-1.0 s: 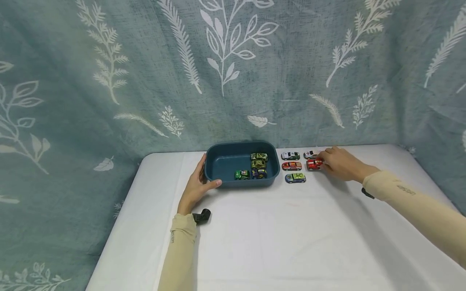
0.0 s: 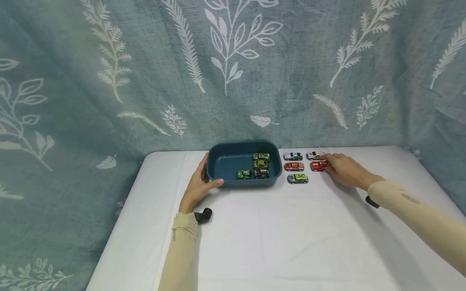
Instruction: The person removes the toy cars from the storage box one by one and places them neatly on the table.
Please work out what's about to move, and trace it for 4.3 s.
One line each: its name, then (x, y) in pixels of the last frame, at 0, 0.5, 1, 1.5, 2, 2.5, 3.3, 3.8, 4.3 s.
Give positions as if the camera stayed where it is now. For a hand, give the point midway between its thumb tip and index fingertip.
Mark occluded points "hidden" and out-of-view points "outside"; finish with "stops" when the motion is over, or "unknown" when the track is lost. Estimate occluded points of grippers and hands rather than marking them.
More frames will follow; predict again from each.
bright green toy car: (244, 174) (244, 174) (244, 174) (244, 174) (243, 174) (242, 174) (240, 172) (245, 169) (262, 158)
right hand: (325, 162) (298, 151) (251, 163) (249, 168) (251, 175) (251, 175) (248, 174) (252, 169) (268, 160)

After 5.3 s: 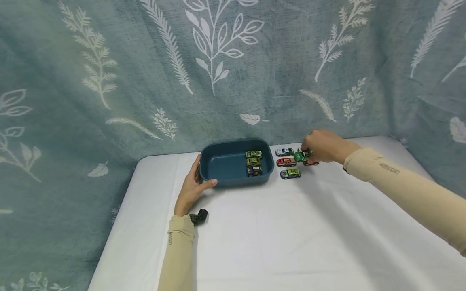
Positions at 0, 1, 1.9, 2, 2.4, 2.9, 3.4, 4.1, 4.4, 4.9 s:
bright green toy car: (302, 155) (313, 170) stops
green camouflage toy car: (253, 154) (253, 154) (253, 154) (253, 154) (253, 154) (252, 155) (252, 155) (252, 155) (251, 148) (274, 134)
right hand: (307, 158) (318, 170) (287, 144) (278, 145) (261, 149) (259, 152) (260, 153) (262, 153) (260, 146) (283, 134)

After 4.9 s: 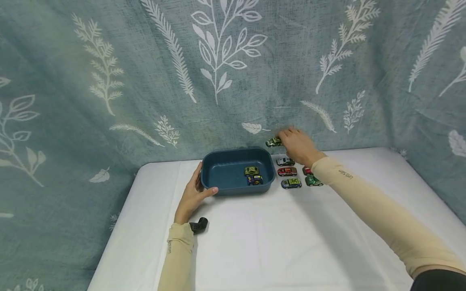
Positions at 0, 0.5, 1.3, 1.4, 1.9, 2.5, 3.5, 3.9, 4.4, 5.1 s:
green camouflage toy car: (275, 141) (306, 141) (331, 158) (331, 159) (329, 159) hidden (329, 157) stops
olive toy armored car: (251, 171) (251, 171) (251, 171) (251, 171) (251, 171) (251, 171) (247, 169) (248, 169) (249, 166) (295, 146)
right hand: (284, 142) (317, 143) (339, 156) (339, 157) (337, 158) (314, 151) (253, 168) (254, 168) (256, 163) (298, 146)

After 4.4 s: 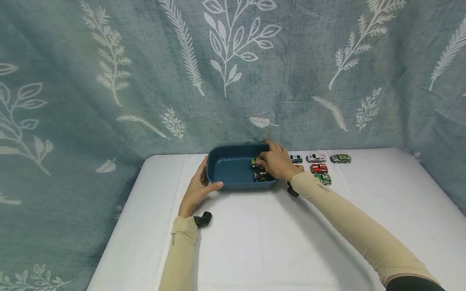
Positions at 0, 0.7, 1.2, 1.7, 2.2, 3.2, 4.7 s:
olive toy armored car: (256, 162) (304, 144) (330, 154) (345, 163) stops
right hand: (262, 160) (307, 143) (333, 153) (346, 160) (345, 162) (285, 156) (263, 167)

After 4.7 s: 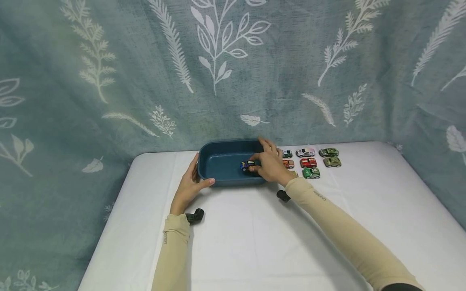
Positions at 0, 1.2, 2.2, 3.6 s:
black and blue toy car: (248, 166) (324, 162) (336, 175) (336, 176)
right hand: (254, 164) (327, 159) (341, 172) (340, 175)

